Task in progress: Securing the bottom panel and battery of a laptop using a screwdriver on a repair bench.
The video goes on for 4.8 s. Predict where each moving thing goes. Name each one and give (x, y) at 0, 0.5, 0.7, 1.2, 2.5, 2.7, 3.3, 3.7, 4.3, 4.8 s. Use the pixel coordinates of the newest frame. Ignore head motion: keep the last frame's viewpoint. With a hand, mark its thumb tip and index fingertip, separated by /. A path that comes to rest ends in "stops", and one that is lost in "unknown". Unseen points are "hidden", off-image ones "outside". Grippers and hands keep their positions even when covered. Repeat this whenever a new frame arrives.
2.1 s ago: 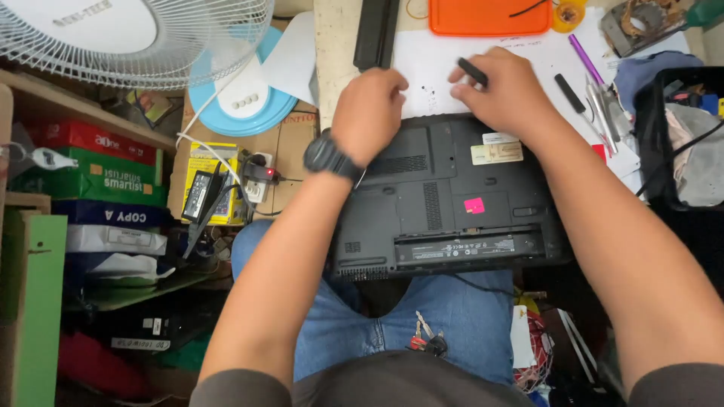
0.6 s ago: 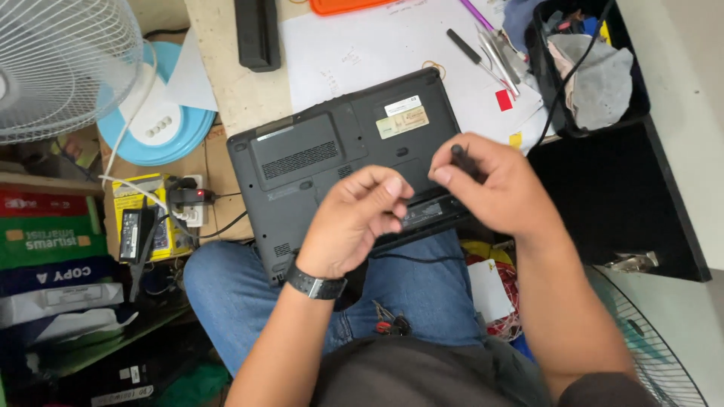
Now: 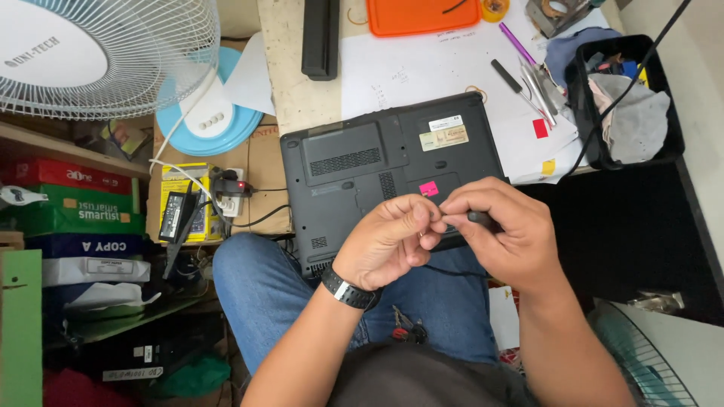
black-handled precision screwdriver: (476, 217) (484, 212) (507, 199) (475, 197) (574, 167) (560, 180) (562, 190) (561, 198) (558, 201) (552, 193)
left hand: (426, 204)/(436, 214) (434, 205)/(439, 208) (406, 204)/(406, 201) (434, 205)/(437, 209) (454, 195)/(456, 207) (465, 201)/(469, 208) (475, 203)/(480, 210) stops
right hand: (446, 212)/(445, 211) (459, 209)/(459, 210) (489, 203)/(492, 189) (452, 200)/(453, 193) (543, 180)/(563, 162) (531, 185)/(548, 176) (531, 193)/(545, 187) (532, 201)/(540, 194) (532, 203)/(536, 193) (529, 196)/(587, 156)

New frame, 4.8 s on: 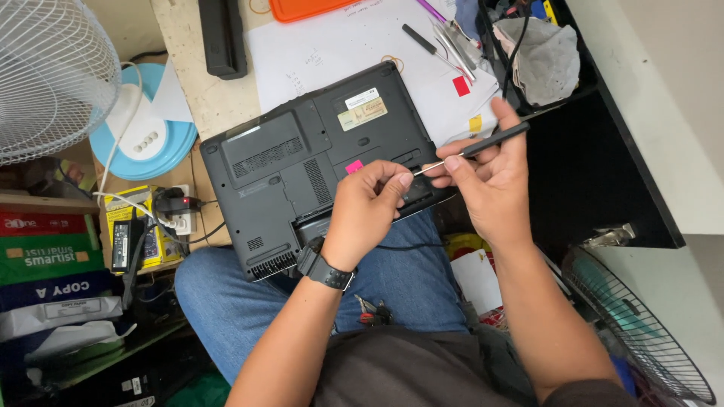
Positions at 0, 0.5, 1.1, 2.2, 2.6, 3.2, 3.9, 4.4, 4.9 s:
black-handled precision screwdriver: (473, 149) (473, 145) (452, 169) (450, 165) (450, 161) (451, 160) (450, 162) stops
left hand: (403, 176)/(409, 180) (394, 177)/(400, 180) (391, 192)/(397, 193) (392, 199)/(397, 191) (392, 199)/(397, 191) (391, 198)/(393, 188) (396, 207)/(408, 196) (398, 209)/(412, 190) (396, 208)/(410, 190)
right hand: (452, 156)/(498, 105) (450, 157)/(527, 98) (436, 181)/(461, 123) (436, 178)/(456, 120) (432, 175)/(455, 117) (435, 171)/(459, 117) (436, 173)/(456, 120) (435, 172)/(451, 123) (434, 174)/(448, 123)

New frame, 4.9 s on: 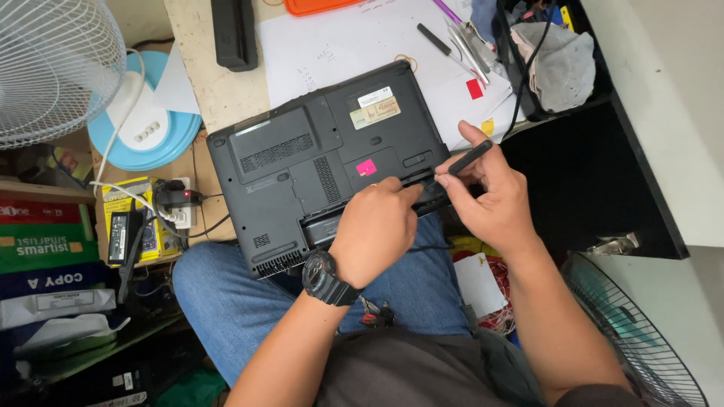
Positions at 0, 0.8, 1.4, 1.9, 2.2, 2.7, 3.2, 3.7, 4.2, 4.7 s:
black-handled precision screwdriver: (459, 165) (460, 167) (461, 165) (441, 174) (437, 176) (441, 178) (450, 170) (446, 168) (432, 174) (465, 159)
left hand: (406, 209)/(421, 191) (405, 209)/(419, 191) (405, 208)/(418, 191) (406, 208)/(418, 194) (415, 213)/(422, 196) (423, 217)/(427, 197) (422, 218)/(427, 197) (412, 219)/(416, 202) (407, 218)/(415, 203) (380, 203)/(389, 184)
right hand: (447, 177)/(464, 125) (448, 179)/(462, 129) (447, 177)/(461, 128) (438, 180)/(432, 133) (432, 181)/(430, 145) (446, 174)/(431, 155) (440, 176)/(442, 150) (449, 169)/(438, 138) (434, 170)/(420, 155) (460, 164)/(474, 126)

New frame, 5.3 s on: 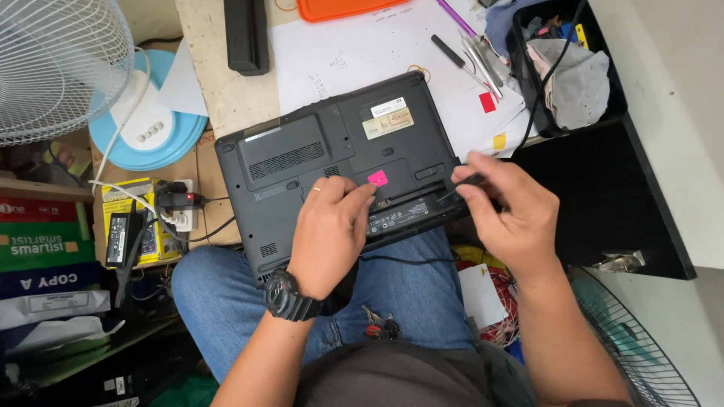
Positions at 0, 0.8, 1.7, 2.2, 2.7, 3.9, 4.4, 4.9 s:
black laptop: (339, 177) (339, 177) (341, 178) (346, 180) (324, 148) (305, 145) stops
black-handled precision screwdriver: (467, 183) (460, 187) (461, 170) (474, 167) (462, 131) (415, 134) (446, 119) (435, 151)
left hand: (366, 196)/(373, 189) (366, 184)/(372, 178) (249, 216)/(257, 226) (246, 230)/(263, 238) (212, 186)/(235, 200) (199, 182)/(223, 194) (234, 187)/(243, 190) (342, 162)/(349, 158)
right hand: (461, 185)/(471, 155) (451, 187)/(446, 170) (458, 173)/(442, 159) (460, 166)/(457, 149) (447, 123)/(444, 111) (408, 140)/(414, 111) (431, 125)/(418, 108) (419, 158)/(435, 140)

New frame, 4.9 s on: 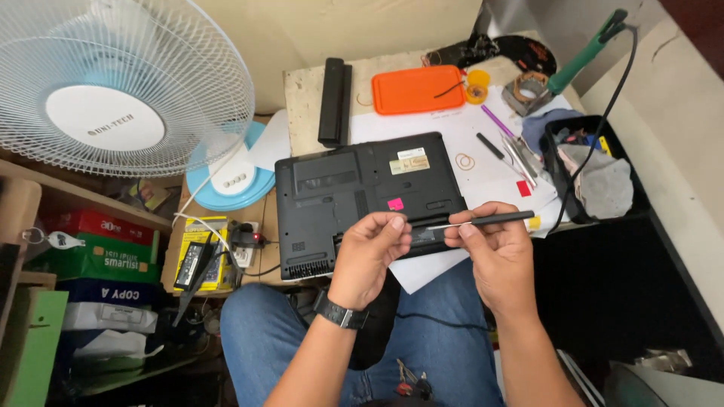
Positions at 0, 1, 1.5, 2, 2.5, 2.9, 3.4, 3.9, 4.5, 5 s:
black-handled precision screwdriver: (481, 220) (476, 232) (474, 243) (481, 226) (485, 219) (456, 240) (435, 257) (438, 237) (444, 228) (440, 231)
left hand: (400, 221)/(405, 219) (413, 228)/(418, 224) (416, 229)/(417, 225) (421, 230)/(419, 228) (397, 223)/(400, 221) (394, 227)/(398, 224) (393, 228)/(398, 223) (414, 234)/(412, 224) (453, 244)/(439, 222) (431, 232)/(440, 226)
right hand: (467, 225)/(481, 212) (444, 234)/(466, 224) (441, 236)/(459, 232) (452, 229)/(470, 220) (456, 226)/(472, 216) (437, 245)/(444, 237) (424, 252)/(420, 246) (426, 244)/(424, 235) (424, 237)/(429, 224) (445, 238)/(434, 210)

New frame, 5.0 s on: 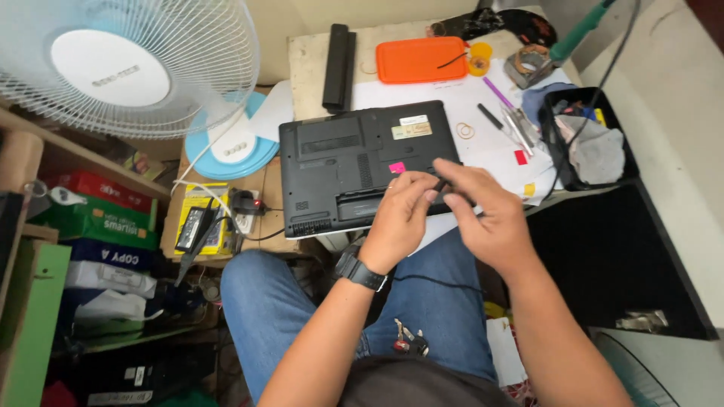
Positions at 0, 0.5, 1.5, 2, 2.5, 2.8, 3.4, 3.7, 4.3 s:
black-handled precision screwdriver: (443, 187) (430, 191) (431, 188) (432, 189) (428, 188) (436, 185) (448, 194) (459, 189) (434, 202)
left hand: (433, 192)/(442, 186) (418, 211)/(419, 208) (418, 220)/(419, 211) (417, 222)/(418, 213) (416, 218)/(418, 209) (417, 215)/(419, 212) (412, 219)/(415, 190) stops
right hand: (448, 194)/(439, 165) (428, 193)/(428, 169) (422, 193)/(424, 167) (420, 194)/(422, 161) (428, 193)/(417, 160) (429, 190)/(427, 158) (438, 204)/(459, 163) (446, 201)/(477, 154) (431, 214)/(433, 183)

